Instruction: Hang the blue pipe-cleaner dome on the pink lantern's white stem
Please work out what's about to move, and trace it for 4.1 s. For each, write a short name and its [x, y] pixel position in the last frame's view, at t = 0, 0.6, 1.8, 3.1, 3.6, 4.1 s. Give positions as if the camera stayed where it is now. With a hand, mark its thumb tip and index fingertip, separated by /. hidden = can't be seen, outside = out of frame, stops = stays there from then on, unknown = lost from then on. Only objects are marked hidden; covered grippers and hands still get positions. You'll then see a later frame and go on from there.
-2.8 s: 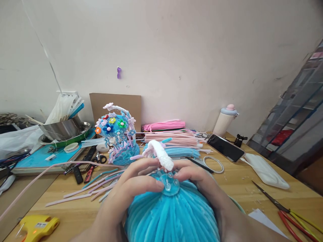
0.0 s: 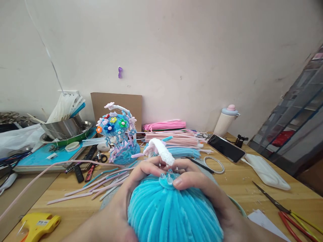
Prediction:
left hand: outside/[162, 179] outside/[163, 180] outside/[163, 179] outside/[162, 180] [157, 191]/[168, 177] [159, 179]/[162, 177]
right hand: outside/[173, 192] outside/[173, 191] outside/[174, 193] outside/[174, 191] [192, 223]/[182, 181] unknown

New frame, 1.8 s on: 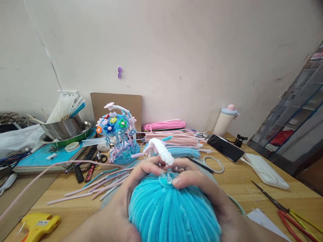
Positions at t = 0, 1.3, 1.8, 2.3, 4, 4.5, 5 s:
blue pipe-cleaner dome: [173, 210] [174, 209] [174, 209] [173, 208] [173, 210] [172, 207] [167, 203]
left hand: outside/[162, 178] outside/[162, 179] [156, 190]/[167, 176] [159, 178]/[162, 176] [155, 178]/[163, 178] [145, 175]/[157, 163] unknown
right hand: outside/[173, 191] outside/[173, 190] [192, 221]/[182, 180] unknown

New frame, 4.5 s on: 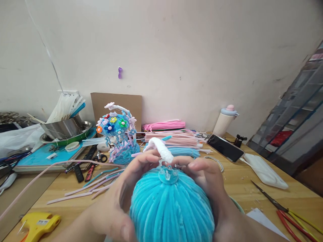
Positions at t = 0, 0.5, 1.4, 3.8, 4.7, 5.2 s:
blue pipe-cleaner dome: [172, 205] [167, 201] [171, 203] [167, 186] [172, 197] [172, 195]
right hand: outside/[184, 170] outside/[195, 169] outside/[178, 169] [182, 237]/[171, 165] outside/[178, 173] outside/[176, 172]

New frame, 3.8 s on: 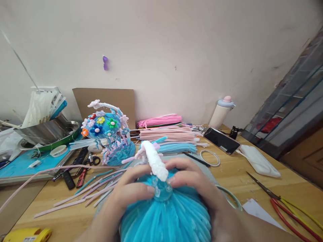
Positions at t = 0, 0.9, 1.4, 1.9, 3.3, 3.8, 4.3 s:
blue pipe-cleaner dome: [165, 212] [171, 237] [171, 236] [164, 225] [158, 240] outside [159, 239]
left hand: [134, 206]/[145, 184] [153, 220]/[162, 190] outside/[161, 207] outside/[148, 201] unknown
right hand: outside/[169, 188] outside/[177, 202] unknown

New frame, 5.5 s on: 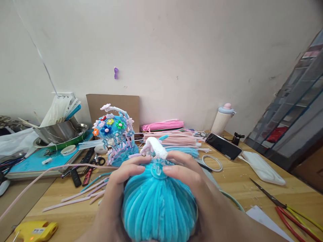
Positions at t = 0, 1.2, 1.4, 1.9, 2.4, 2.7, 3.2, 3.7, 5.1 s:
blue pipe-cleaner dome: [159, 200] [170, 191] [169, 191] [167, 197] [168, 198] [167, 199] [167, 199] [167, 199] [173, 211]
left hand: [158, 234]/[145, 174] [126, 212]/[161, 151] outside/[163, 156] outside/[164, 161] outside/[165, 168] outside/[166, 170] [128, 233]/[160, 170] [130, 241]/[159, 169] [143, 232]/[145, 174]

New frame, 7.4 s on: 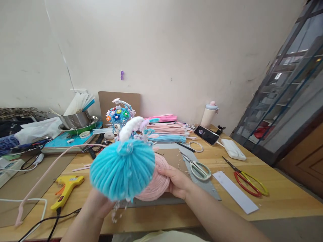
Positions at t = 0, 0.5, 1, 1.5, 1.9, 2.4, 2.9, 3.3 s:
blue pipe-cleaner dome: [123, 168] [165, 102] [158, 101] [141, 87] [142, 83] [148, 83] [143, 85] [144, 86]
pink lantern base with white stem: [155, 179] [159, 152] [164, 156] [156, 150] [156, 148] [157, 149] [158, 151] [158, 152]
left hand: [120, 164]/[123, 160] [130, 142]/[128, 131] [154, 127]/[151, 123] [136, 106]/[135, 103] [136, 114]/[129, 104] [142, 113]/[128, 105] [143, 114]/[131, 101] [143, 116]/[141, 106]
right hand: [157, 168]/[154, 164] [170, 145]/[164, 143] [172, 147]/[166, 144] [171, 146]/[165, 144] [170, 145]/[165, 142] [169, 146]/[165, 142] [168, 147]/[164, 144] [168, 148]/[163, 144]

